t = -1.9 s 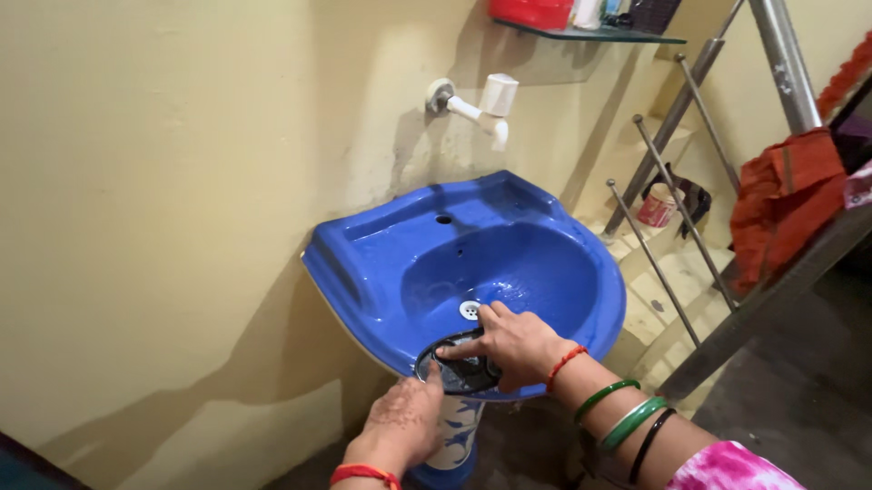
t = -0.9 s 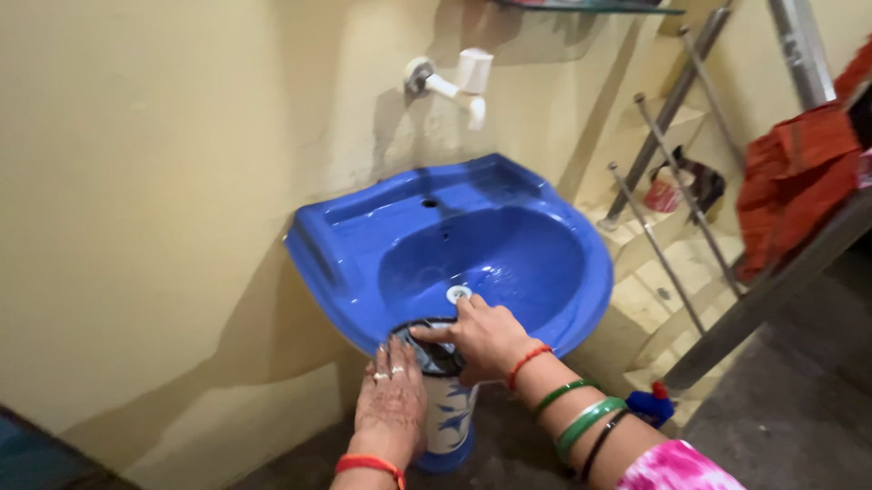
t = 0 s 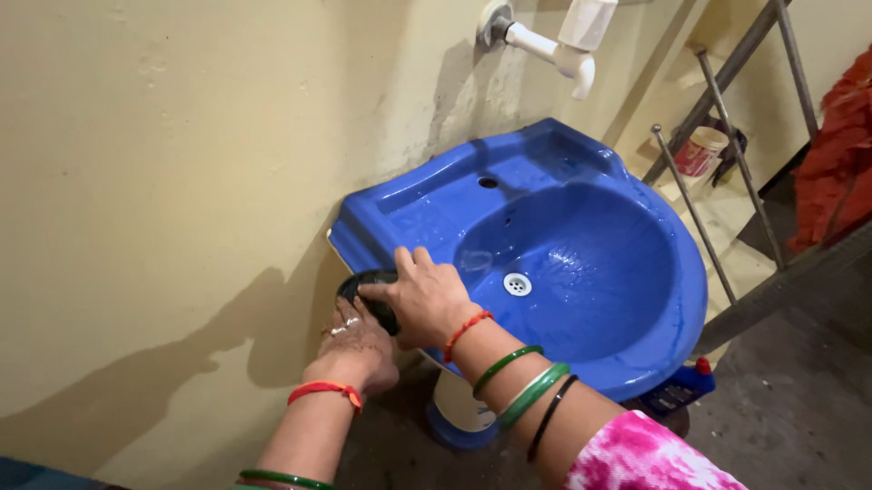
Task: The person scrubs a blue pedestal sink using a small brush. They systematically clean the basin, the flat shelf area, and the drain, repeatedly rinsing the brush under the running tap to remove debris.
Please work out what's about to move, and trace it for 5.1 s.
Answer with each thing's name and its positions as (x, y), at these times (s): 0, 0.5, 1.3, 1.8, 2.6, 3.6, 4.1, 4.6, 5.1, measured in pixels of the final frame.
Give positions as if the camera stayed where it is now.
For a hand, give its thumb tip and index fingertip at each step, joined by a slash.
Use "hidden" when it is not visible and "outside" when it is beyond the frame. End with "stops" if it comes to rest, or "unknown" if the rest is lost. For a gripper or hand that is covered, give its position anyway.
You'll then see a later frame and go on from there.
black oval scrub brush: (375, 301) (412, 334) (598, 401) (646, 283) (493, 206) (451, 225) (439, 229) (430, 236) (442, 227)
left hand: (373, 372)/(350, 298) (405, 378)/(381, 325) (568, 448)/(547, 368) (611, 301)/(605, 208) (451, 215)/(445, 170) (405, 298)/(389, 234) (407, 304)/(386, 228) (400, 309)/(390, 231) (395, 290)/(375, 221)
right hand: (407, 339)/(361, 290) (449, 381)/(395, 325) (635, 456)/(578, 380) (650, 316)/(639, 260) (487, 200)/(497, 187) (446, 257)/(442, 215) (447, 261)/(437, 217) (449, 270)/(434, 227) (453, 266)/(440, 221)

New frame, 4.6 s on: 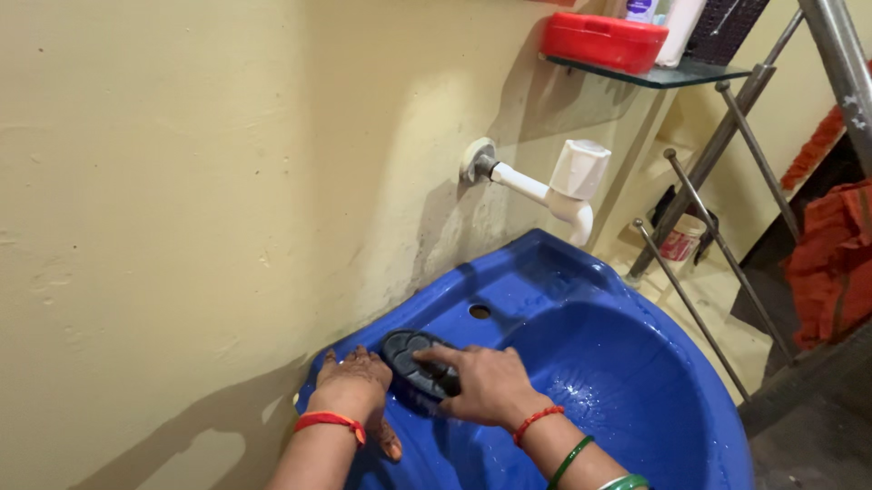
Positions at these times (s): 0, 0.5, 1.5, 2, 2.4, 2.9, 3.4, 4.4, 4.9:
black oval scrub brush: (421, 367) (433, 355) (417, 370) (414, 372) (411, 366) (417, 364) (432, 364) (419, 364) (418, 372)
left hand: (391, 461)/(374, 354) (384, 431)/(357, 345) (406, 454)/(369, 342) (403, 453)/(366, 340) (411, 448)/(354, 336) (414, 452)/(358, 337) (417, 452)/(358, 339) (418, 454)/(365, 348) (412, 457)/(367, 354)
right hand: (446, 409)/(425, 354) (450, 404)/(430, 346) (463, 413)/(412, 362) (459, 419)/(403, 364) (458, 407)/(401, 356) (463, 408)/(407, 355) (475, 403)/(419, 350) (451, 397)/(417, 354) (452, 408)/(407, 340)

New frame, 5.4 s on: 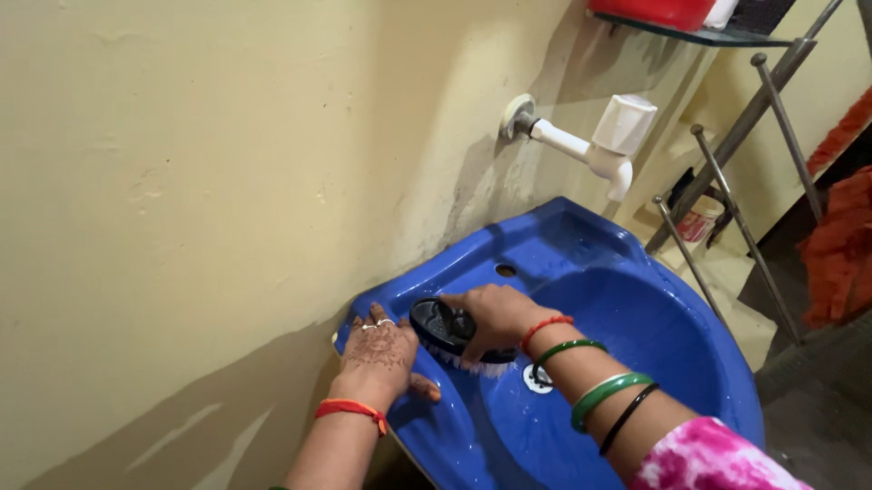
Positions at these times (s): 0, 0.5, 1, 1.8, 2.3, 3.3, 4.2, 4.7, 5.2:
black oval scrub brush: (450, 331) (472, 386) (485, 411) (437, 352) (444, 352) (396, 318) (404, 371) (363, 338) (415, 403)
left hand: (434, 406)/(397, 316) (445, 441)/(400, 337) (428, 426)/(408, 365) (416, 383)/(423, 321) (422, 377)/(434, 319) (384, 380)/(382, 299) (362, 394)/(368, 348) (333, 418)/(328, 352) (400, 449)/(393, 369)
right hand: (468, 368)/(443, 299) (467, 419)/(475, 345) (500, 469)/(479, 383) (429, 392)/(429, 330) (429, 384)/(437, 334) (404, 357)/(388, 318) (445, 397)/(407, 390) (385, 354)/(373, 352) (449, 430)/(426, 405)

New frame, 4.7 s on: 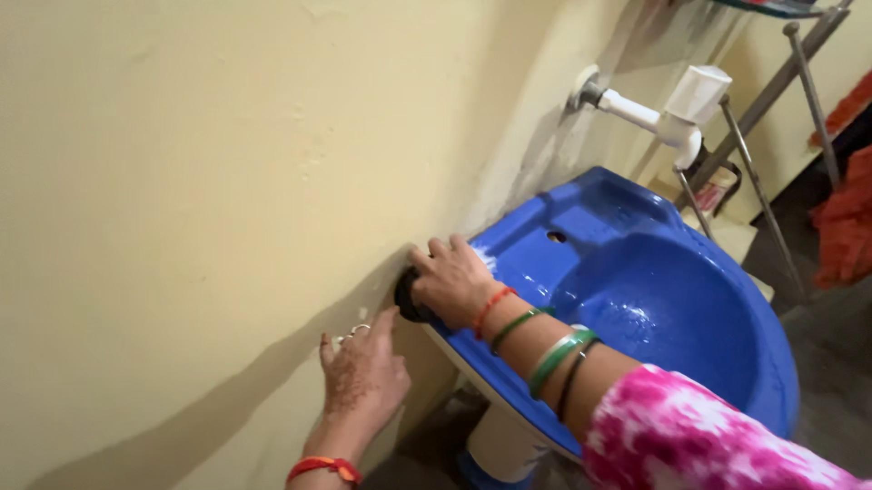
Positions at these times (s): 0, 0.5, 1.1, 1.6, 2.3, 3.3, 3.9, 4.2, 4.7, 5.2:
black oval scrub brush: (418, 293) (473, 347) (466, 342) (424, 307) (516, 376) (544, 403) (580, 404) (660, 405) (662, 392) (601, 376)
left hand: (399, 362)/(388, 305) (463, 386)/(448, 319) (495, 386)/(441, 309) (459, 345)/(409, 283) (554, 421)/(505, 328) (511, 394)/(517, 323) (523, 417)/(525, 349) (519, 443)/(529, 384) (530, 454)/(546, 386) (525, 447)/(538, 386)
right hand: (440, 306)/(427, 305) (505, 368)/(482, 348) (505, 360)/(478, 344) (454, 336)/(428, 305) (553, 408)/(517, 365) (573, 446)/(536, 389) (625, 458)/(590, 399) (693, 459)/(670, 401) (677, 449)/(667, 387) (605, 420)/(597, 353)

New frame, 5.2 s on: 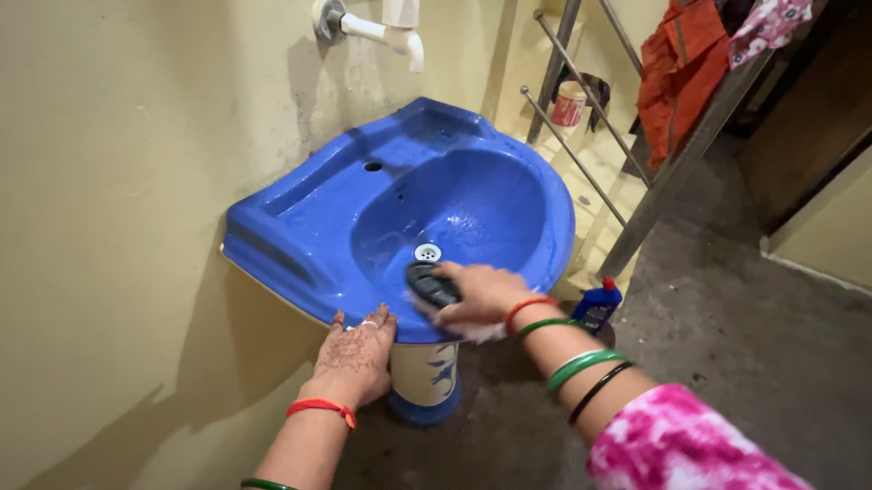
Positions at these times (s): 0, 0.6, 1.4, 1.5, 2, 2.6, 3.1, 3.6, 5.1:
black oval scrub brush: (439, 290) (427, 290) (414, 288) (405, 280) (425, 294) (450, 296) (461, 290) (505, 278) (487, 299)
left hand: (376, 368)/(389, 315) (337, 326)/(365, 297) (339, 295)/(352, 289) (340, 297)/(355, 290) (342, 300)/(354, 287) (351, 309)/(359, 294) (373, 343)/(372, 306) (412, 358)/(407, 315) (477, 360)/(444, 310)
right hand: (440, 326)/(439, 272) (405, 296)/(438, 287) (390, 290)/(421, 286) (384, 283)/(412, 277) (402, 302)/(432, 295) (433, 309)/(459, 297) (448, 315)/(460, 272) (503, 322)/(507, 258) (510, 344)/(483, 284)

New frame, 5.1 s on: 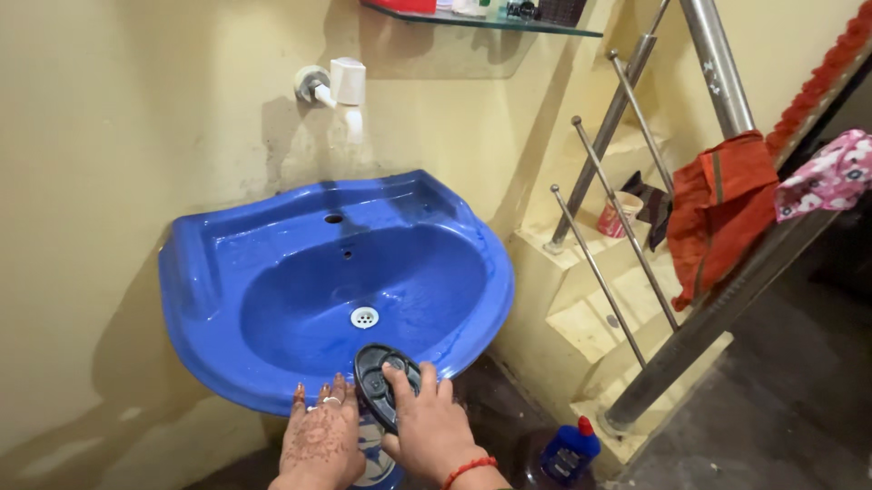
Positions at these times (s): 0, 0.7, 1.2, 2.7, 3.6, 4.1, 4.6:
black oval scrub brush: (388, 387) (421, 368) (394, 370) (352, 362) (380, 357) (393, 359) (391, 367)
left hand: (347, 449)/(345, 382) (351, 448)/(351, 380) (351, 431)/(360, 378) (256, 396)/(256, 326) (279, 430)/(289, 355) (334, 442)/(327, 371) (358, 442)/(353, 374)
right hand: (390, 446)/(391, 369) (424, 428)/(426, 352) (385, 423)/(398, 350) (341, 385)/(367, 376) (355, 384)/(385, 355) (395, 414)/(402, 339) (392, 429)/(397, 347)

